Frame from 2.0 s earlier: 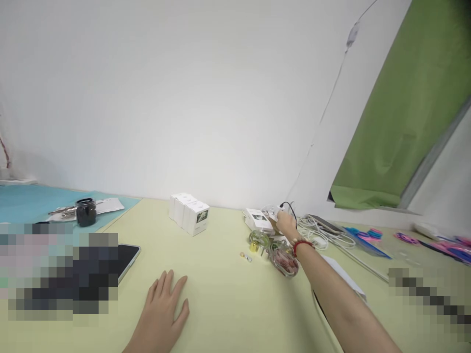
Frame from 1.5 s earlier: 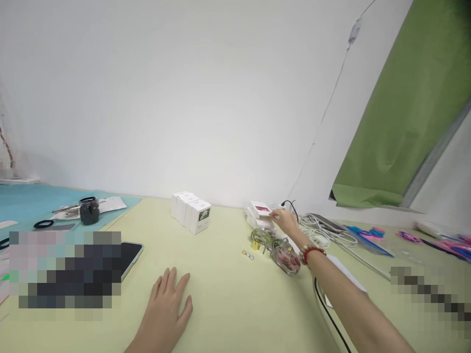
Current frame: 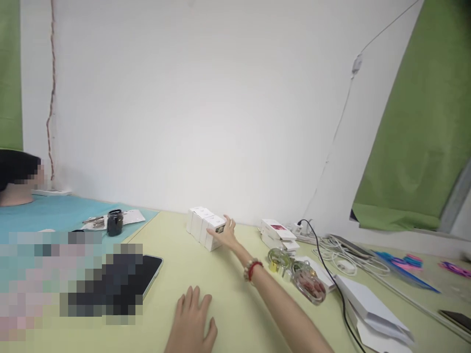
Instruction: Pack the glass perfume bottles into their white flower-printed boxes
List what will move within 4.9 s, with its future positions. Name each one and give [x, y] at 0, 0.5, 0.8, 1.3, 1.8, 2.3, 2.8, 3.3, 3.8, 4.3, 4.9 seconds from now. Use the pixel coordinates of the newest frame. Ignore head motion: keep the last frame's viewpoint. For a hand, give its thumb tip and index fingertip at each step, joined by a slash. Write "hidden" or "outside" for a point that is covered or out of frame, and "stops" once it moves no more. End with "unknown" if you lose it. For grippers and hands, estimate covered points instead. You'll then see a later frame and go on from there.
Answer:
white box with green flower print: [216, 233] [223, 244] [228, 274] [219, 307] [218, 290] [221, 296] stops
left hand: [210, 319]/[211, 300] [208, 316]/[211, 304] [202, 314]/[208, 302] [225, 348]/[223, 297] [211, 309]/[212, 272] [217, 317]/[217, 279] [223, 327]/[218, 277] [228, 330]/[217, 283] [221, 325]/[216, 282] [218, 322]/[216, 280] [228, 320]/[213, 269]
right hand: [212, 230]/[226, 216] [216, 246]/[231, 235] [219, 272]/[234, 253] [215, 324]/[226, 284] [221, 305]/[229, 275] [234, 287]/[225, 284] [230, 289]/[226, 278] [230, 285]/[228, 278] [231, 282]/[229, 276] [233, 286]/[230, 276] [231, 297]/[223, 281]

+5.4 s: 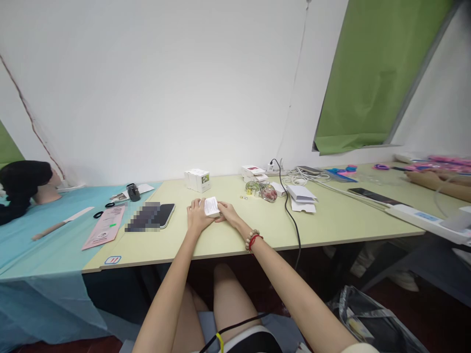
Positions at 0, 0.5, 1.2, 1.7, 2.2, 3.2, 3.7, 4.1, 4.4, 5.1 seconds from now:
white box with green flower print: [211, 207] [211, 207] [206, 204] [205, 203] [199, 200] [203, 206] [203, 205] [206, 209] [207, 209] [209, 206]
left hand: [216, 216]/[207, 201] [213, 216]/[207, 203] [209, 213]/[201, 200] [208, 212]/[200, 200] [203, 208]/[195, 198] [204, 210]/[204, 202] [203, 210]/[202, 201] [208, 214]/[210, 205] [211, 214]/[213, 205] [209, 212]/[212, 202]
right hand: [215, 206]/[212, 203] [220, 203]/[217, 199] [216, 205]/[213, 201] [216, 208]/[214, 203] [210, 217]/[204, 202] [212, 208]/[206, 202] [213, 207]/[210, 205] [209, 213]/[211, 206] [211, 213]/[211, 209] [215, 206]/[215, 205]

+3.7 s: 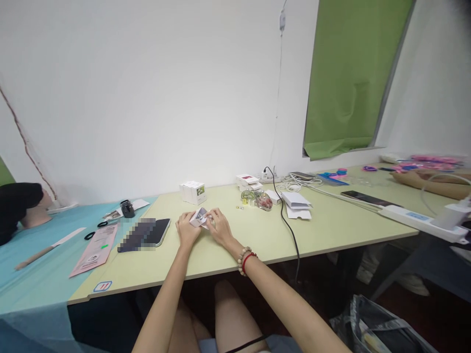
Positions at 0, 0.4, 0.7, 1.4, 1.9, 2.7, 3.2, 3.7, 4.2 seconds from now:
left hand: [199, 223]/[197, 213] [205, 227]/[206, 217] [207, 226]/[209, 218] [205, 225]/[208, 214] [205, 227]/[207, 213] [200, 227]/[203, 215] [195, 228]/[199, 215] unknown
right hand: [209, 219]/[206, 218] [205, 225]/[207, 219] [207, 225]/[208, 222] [211, 218]/[211, 217] [213, 216]/[213, 215] [220, 211]/[219, 210] [222, 214]/[224, 207] [208, 226]/[204, 221] [206, 222]/[205, 221]

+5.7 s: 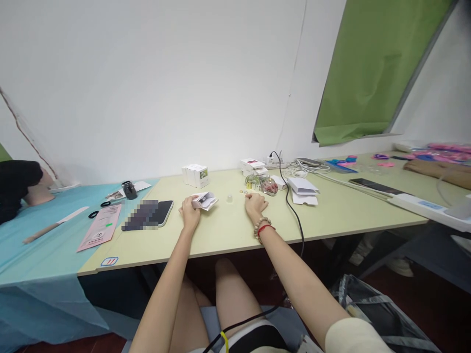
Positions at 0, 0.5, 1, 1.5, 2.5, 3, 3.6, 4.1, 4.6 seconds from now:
white box with green flower print: [201, 202] [202, 201] [203, 201] [203, 200] [203, 201] [207, 203] [209, 201] [191, 201] [187, 199]
white cardboard insert: hidden hidden hidden hidden hidden [216, 206] [216, 204] [208, 200] [208, 202]
small clear bottle cap: [230, 198] [230, 197] [249, 194] hidden hidden hidden hidden hidden hidden
left hand: [196, 209]/[198, 198] [196, 209]/[198, 198] [196, 209]/[198, 198] [196, 209]/[198, 198] [197, 209]/[198, 198] [207, 210]/[211, 201] [204, 209]/[212, 197] [191, 207]/[194, 196] [186, 207]/[185, 196]
right hand: [249, 198]/[246, 198] [233, 200]/[230, 196] [254, 198]/[252, 193] [253, 197]/[262, 187] [246, 193]/[248, 189] [216, 206]/[217, 203] [216, 203]/[222, 193] [218, 200]/[219, 193] [223, 193]/[222, 193]

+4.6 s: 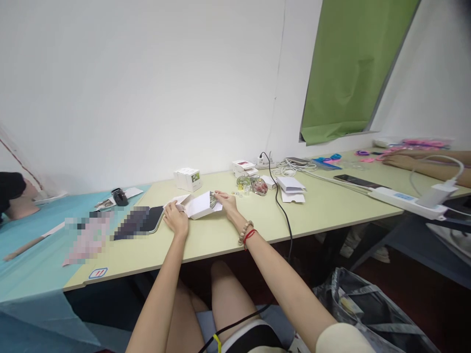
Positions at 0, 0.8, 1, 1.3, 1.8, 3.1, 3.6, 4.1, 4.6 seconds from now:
white cardboard insert: [200, 205] [207, 208] [204, 205] [188, 199] [194, 199] [202, 206] [212, 208] [228, 190] [289, 181]
glass perfume bottle: [213, 199] [216, 198] [218, 198] [220, 200] [223, 199] [255, 188] stops
left hand: [178, 211]/[176, 201] [211, 218]/[202, 201] [208, 212]/[197, 199] [193, 203]/[187, 198] [197, 204]/[194, 200] [203, 207]/[200, 214] [208, 211]/[208, 214] [206, 213]/[207, 206] [177, 222]/[179, 204]
right hand: [214, 195]/[214, 196] [218, 195]/[217, 193] [223, 191]/[223, 190] [220, 193]/[220, 192] [222, 204]/[224, 194] [248, 196]/[249, 193] [223, 216]/[222, 210] [230, 193]/[232, 179] [283, 168]/[289, 169]

